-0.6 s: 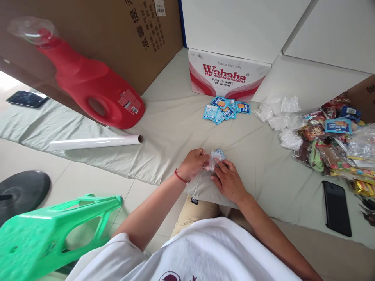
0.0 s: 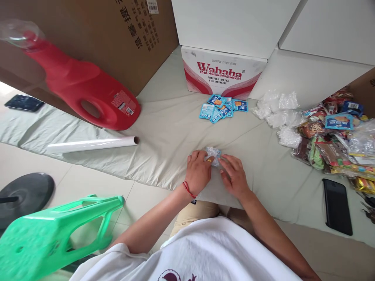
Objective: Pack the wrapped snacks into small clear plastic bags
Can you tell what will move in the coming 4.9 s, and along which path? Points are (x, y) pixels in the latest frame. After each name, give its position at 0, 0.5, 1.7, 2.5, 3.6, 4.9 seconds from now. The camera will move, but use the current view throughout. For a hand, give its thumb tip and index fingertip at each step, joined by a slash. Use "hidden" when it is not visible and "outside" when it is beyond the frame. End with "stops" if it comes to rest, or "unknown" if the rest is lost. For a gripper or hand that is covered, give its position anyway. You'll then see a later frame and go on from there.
blue snack packet: (213, 155) (207, 154) (221, 170) (225, 173) hidden (312, 136)
clear plastic wrap sheet: (213, 155) (207, 154) (221, 170) (225, 173) hidden (312, 136)
left hand: (209, 163)/(214, 159) (203, 157)/(200, 152) (221, 174)/(216, 169) (230, 169)/(224, 170) (224, 136)/(223, 141) (212, 123)/(214, 122)
right hand: (223, 171)/(216, 160) (213, 175)/(209, 163) (229, 162)/(231, 173) (229, 171)/(225, 171) unknown

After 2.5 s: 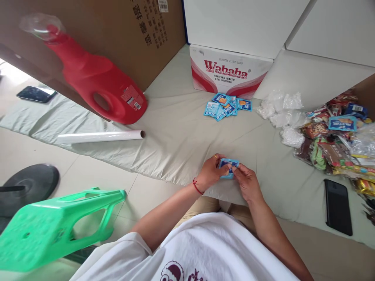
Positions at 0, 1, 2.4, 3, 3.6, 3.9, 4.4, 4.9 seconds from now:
blue snack packet: (229, 168) hidden (319, 136) stops
clear plastic wrap sheet: (229, 168) hidden (319, 136) stops
clear plastic wrap sheet: hidden hidden (263, 110) (230, 130) (232, 129) (230, 136) (232, 126) (227, 130)
left hand: (233, 164)/(226, 165) (228, 132)/(226, 138) (217, 119)/(219, 118) (232, 132)/(226, 134) (224, 124)/(220, 127) (228, 129)/(224, 132) (221, 123)/(218, 121) (223, 124)/(218, 128)

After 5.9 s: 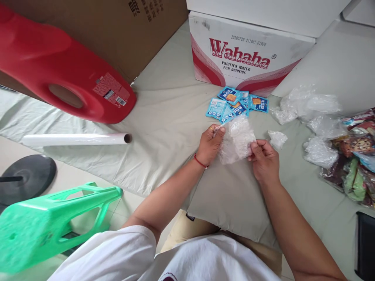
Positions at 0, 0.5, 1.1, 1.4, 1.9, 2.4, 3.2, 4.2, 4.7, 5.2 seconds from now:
clear plastic wrap sheet: (237, 140) (236, 144) (240, 143) (255, 147) (244, 148) (249, 143) (230, 146) (228, 151) (232, 165) (239, 181)
left hand: (227, 125)/(222, 133) (226, 124)/(234, 133) (226, 124)/(235, 133) (220, 119)/(232, 131) (218, 120)/(232, 132) (230, 143)/(232, 131) (223, 127)/(227, 138) (230, 135)/(226, 138) (220, 127)/(216, 130) (214, 135)/(212, 136)

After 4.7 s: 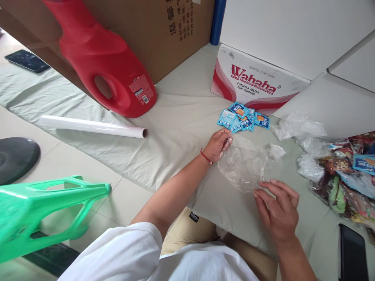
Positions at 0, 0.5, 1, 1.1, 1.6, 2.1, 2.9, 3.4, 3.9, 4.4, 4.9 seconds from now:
clear plastic wrap sheet: (245, 165) (249, 180) (253, 182) (255, 181) (245, 193) (252, 207) (242, 186) (239, 189) stops
blue snack packet: (246, 123) (246, 123) (246, 123) (246, 123) (246, 123) (246, 123) (246, 123) (246, 123) (240, 145) (233, 176) (231, 179)
left hand: (233, 134)/(229, 136) (228, 140)/(225, 141) (237, 187)/(241, 166) (246, 187)/(248, 176) (218, 164)/(213, 175) (214, 177)/(219, 174) unknown
right hand: (258, 192)/(256, 192) (264, 214)/(265, 201) (247, 183)/(242, 182) (247, 186)/(242, 185) (269, 206)/(264, 206) (283, 194)/(284, 184) (245, 199)/(243, 182) (261, 142)/(258, 142) unknown

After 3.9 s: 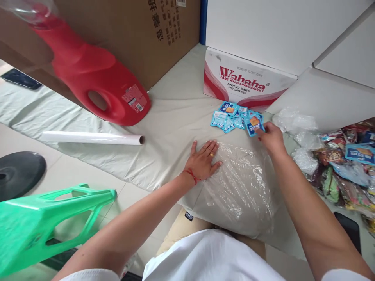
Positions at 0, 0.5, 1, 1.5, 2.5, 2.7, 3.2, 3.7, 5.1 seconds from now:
clear plastic wrap sheet: (237, 186) (237, 186) (237, 186) (237, 186) (237, 183) (234, 183) (234, 182) (232, 183) (239, 178)
blue snack packet: (235, 144) (229, 175) (227, 178) (231, 183) stops

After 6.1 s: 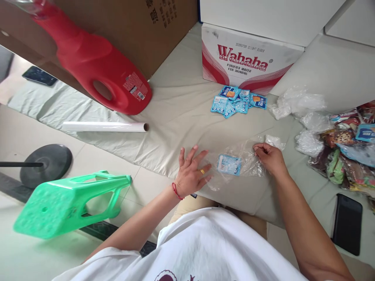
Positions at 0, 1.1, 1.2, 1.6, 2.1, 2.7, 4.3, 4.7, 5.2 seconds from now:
clear plastic wrap sheet: (234, 162) (230, 154) (229, 153) (228, 167) (234, 161) (227, 156) (234, 174) (237, 182) hidden
blue snack packet: (229, 165) (229, 165) (229, 165) (230, 161) (235, 161) (227, 157) (235, 175) (238, 183) hidden
left hand: (209, 174)/(211, 169) (211, 151)/(202, 129) (210, 151)/(203, 130) (201, 153)/(202, 153) (224, 162)/(233, 162) (227, 170)/(230, 169) (239, 174)/(231, 169) (238, 175)/(234, 176) (185, 157)/(183, 152)
right hand: (255, 147)/(253, 148) (232, 139)/(230, 140) (233, 141)/(231, 142) (227, 177)/(221, 164) (245, 168)/(239, 158) (234, 155)/(233, 155) (244, 177)/(240, 171) (245, 189)/(234, 179) unknown

